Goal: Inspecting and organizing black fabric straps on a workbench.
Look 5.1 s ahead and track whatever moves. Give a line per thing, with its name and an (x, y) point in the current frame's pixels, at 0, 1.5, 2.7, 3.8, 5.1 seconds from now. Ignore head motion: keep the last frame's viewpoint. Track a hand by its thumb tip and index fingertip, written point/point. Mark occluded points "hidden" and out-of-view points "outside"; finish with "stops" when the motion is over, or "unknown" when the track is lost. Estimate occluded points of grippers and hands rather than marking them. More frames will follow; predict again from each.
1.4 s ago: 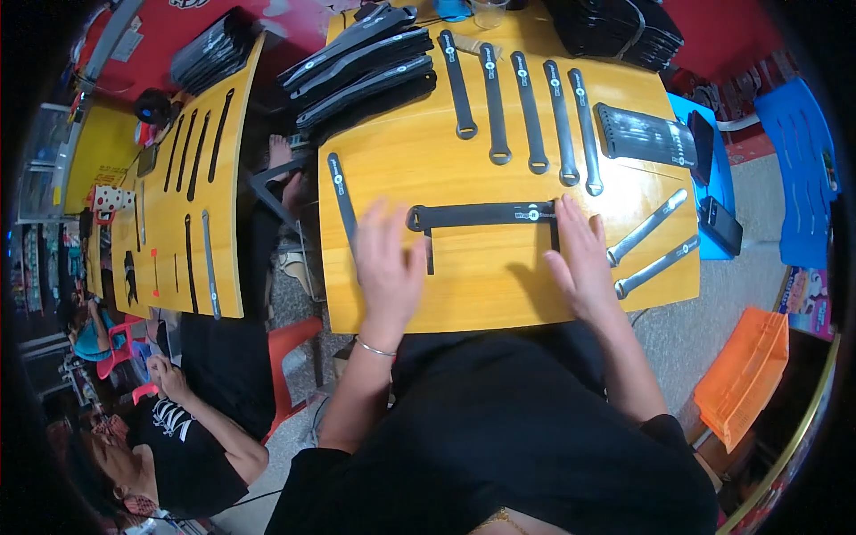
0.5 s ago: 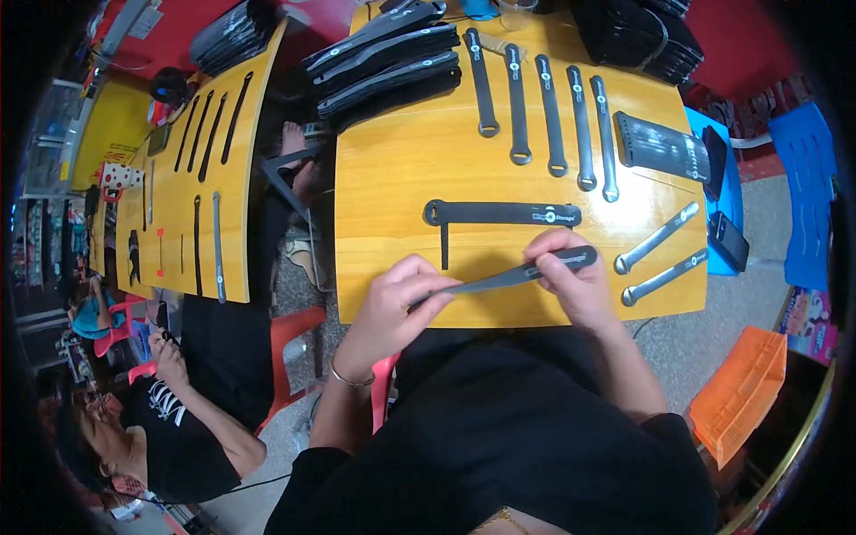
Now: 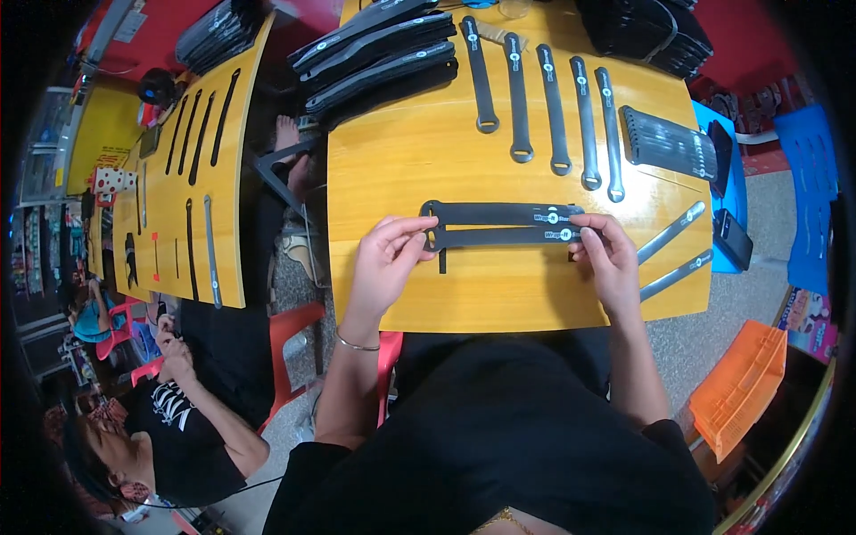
left hand: (430, 235)/(435, 218) (427, 216)/(424, 212) (426, 218)/(425, 214) stops
right hand: (584, 230)/(577, 216) (583, 222)/(589, 218) stops

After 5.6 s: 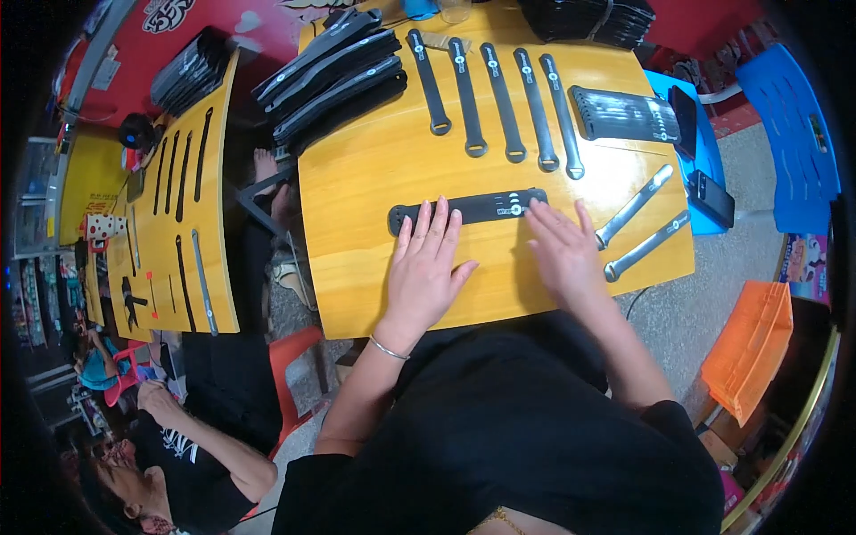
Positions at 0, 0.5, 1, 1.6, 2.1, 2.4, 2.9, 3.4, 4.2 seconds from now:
black fabric strap with white logo: (638, 205) (626, 220) (515, 258) (473, 243) (468, 229) stops
left hand: (475, 258)/(459, 211) (510, 256)/(509, 216) (484, 268)/(494, 253) (398, 246)/(398, 237) (397, 232)/(395, 226) stops
right hand: (542, 237)/(539, 208) (639, 220)/(642, 206) (557, 255)/(552, 239) (549, 232)/(542, 219) (551, 220)/(544, 211) (552, 217)/(545, 208) stops

